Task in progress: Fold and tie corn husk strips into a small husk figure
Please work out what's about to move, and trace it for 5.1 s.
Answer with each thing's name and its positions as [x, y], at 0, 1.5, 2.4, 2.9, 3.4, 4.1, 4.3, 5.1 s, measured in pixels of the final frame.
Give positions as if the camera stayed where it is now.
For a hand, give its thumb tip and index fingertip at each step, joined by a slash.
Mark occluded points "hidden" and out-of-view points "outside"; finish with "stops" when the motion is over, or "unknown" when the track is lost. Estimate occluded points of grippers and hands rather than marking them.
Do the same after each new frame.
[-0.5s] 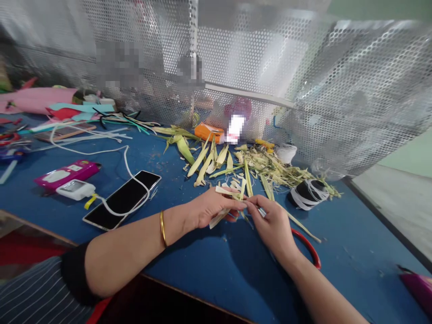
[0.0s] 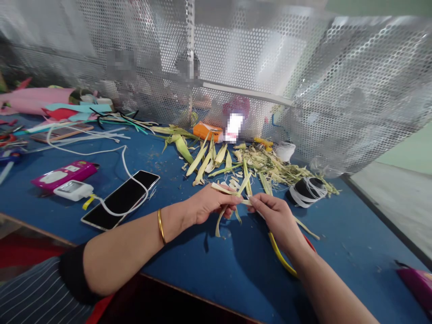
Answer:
knotted pale corn husk strips: [241, 201] [247, 218] [245, 209] [241, 194] [237, 194] [241, 196] [243, 198] [242, 204]
left hand: [248, 201]/[238, 202] [256, 221]/[248, 233] [252, 206]/[250, 217] [245, 195]/[246, 200] [246, 196]/[239, 195] [244, 199]/[243, 193] [245, 193]/[243, 201] [249, 199]/[237, 210]
right hand: [249, 196]/[250, 209] [249, 197]/[251, 205] [252, 193]/[250, 200] [263, 192]/[260, 184] [244, 213]/[236, 218] [249, 198]/[246, 204] [247, 200]/[246, 210] [248, 206]/[251, 216]

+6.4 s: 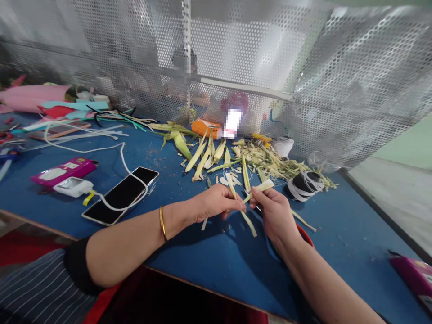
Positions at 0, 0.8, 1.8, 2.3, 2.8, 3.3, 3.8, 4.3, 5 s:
knotted pale corn husk strips: [243, 203] [238, 187] [238, 187] [237, 188] [238, 191] [244, 200] [241, 203] [242, 204] [243, 198]
left hand: [250, 207]/[246, 213] [241, 187]/[240, 192] [237, 192]/[242, 192] [240, 187]/[237, 191] [245, 190]/[239, 195] [251, 205]/[243, 210] [247, 207]/[244, 212] [250, 208]/[244, 212] [247, 201]/[242, 205]
right hand: [252, 187]/[254, 197] [245, 192]/[245, 203] [248, 192]/[245, 197] [244, 196]/[246, 207] [247, 190]/[244, 200] [249, 189]/[252, 200] [250, 187]/[253, 196] [244, 190]/[248, 202] [248, 189]/[252, 202]

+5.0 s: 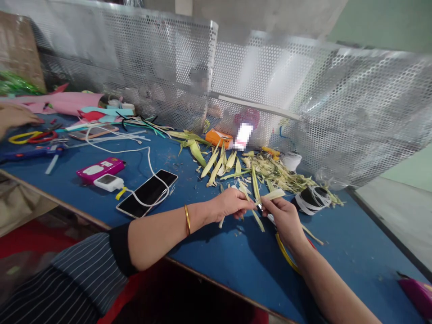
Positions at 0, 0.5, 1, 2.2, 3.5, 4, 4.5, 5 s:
knotted pale corn husk strips: [255, 204] [255, 205] [255, 205] [256, 211] [258, 207] [257, 208] [259, 220] [255, 227]
left hand: [259, 207]/[254, 210] [258, 208]/[255, 212] [258, 207]/[255, 210] [259, 214]/[260, 217] [260, 213]/[260, 210] [263, 212]/[257, 219] [252, 174]/[257, 203] [269, 227]/[255, 234]
right hand: [260, 196]/[262, 208] [259, 197]/[262, 209] [261, 197]/[264, 208] [259, 197]/[264, 210] [266, 194]/[268, 206] [262, 195]/[266, 207] [268, 195]/[273, 208] [257, 200]/[261, 212]

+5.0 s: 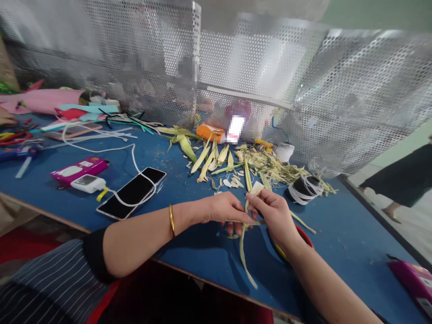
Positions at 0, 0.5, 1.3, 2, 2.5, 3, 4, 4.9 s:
knotted pale corn husk strips: [245, 222] [243, 211] [243, 194] [248, 197] [246, 195] [238, 195] [245, 190] [244, 198]
left hand: [259, 221]/[245, 230] [249, 207]/[248, 218] [251, 197]/[248, 195] [251, 200]/[252, 199] [247, 196]/[250, 196] [242, 190]/[241, 191] [242, 191]/[238, 188] [244, 202]/[240, 195]
right hand: [246, 194]/[251, 206] [257, 196]/[257, 200] [250, 199]/[246, 201] [255, 193]/[254, 201] [249, 190]/[251, 200] [247, 203]/[236, 200] [252, 193]/[251, 192] [246, 201]/[247, 203]

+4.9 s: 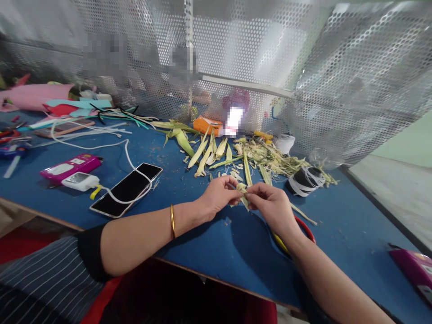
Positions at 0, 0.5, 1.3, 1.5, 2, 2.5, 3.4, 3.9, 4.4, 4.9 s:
knotted pale corn husk strips: [243, 192] [243, 194] [245, 195] [245, 197] [250, 209] [251, 212] [239, 184] stops
left hand: [243, 196]/[238, 189] [244, 195]/[240, 189] [244, 197]/[239, 190] [244, 201]/[245, 201] [257, 218]/[250, 220] [261, 222]/[249, 224] [249, 186]/[244, 193] [252, 188]/[243, 191] [251, 183]/[242, 183] [252, 188]/[247, 187]
right hand: [245, 194]/[246, 197] [244, 193]/[248, 197] [246, 190]/[247, 184] [246, 187]/[245, 193] [252, 185]/[252, 193] [248, 186]/[249, 195] [255, 188]/[251, 184] [243, 196]/[237, 198] [242, 199]/[237, 205] [242, 199]/[236, 203]

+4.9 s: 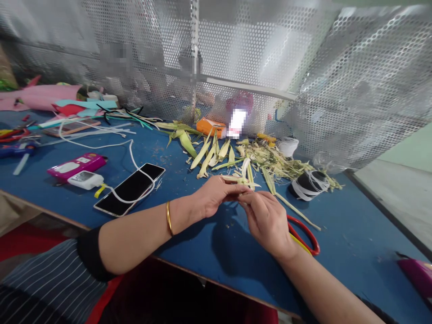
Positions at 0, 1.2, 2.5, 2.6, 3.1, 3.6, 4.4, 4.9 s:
knotted pale corn husk strips: [244, 185] [241, 193] [253, 206] [252, 191] [244, 186] [244, 190] [243, 185] [246, 186]
left hand: [255, 190]/[250, 189] [249, 192]/[244, 197] [261, 204]/[254, 212] [253, 189]/[252, 199] [252, 193]/[249, 189] [250, 193]/[244, 191] [254, 191]/[252, 191] [251, 186]/[241, 194]
right hand: [245, 201]/[238, 205] [252, 192]/[252, 202] [261, 183]/[258, 188] [270, 183]/[268, 177] [240, 203]/[234, 203] [242, 214]/[232, 219] [249, 191]/[253, 207] [253, 194]/[257, 208]

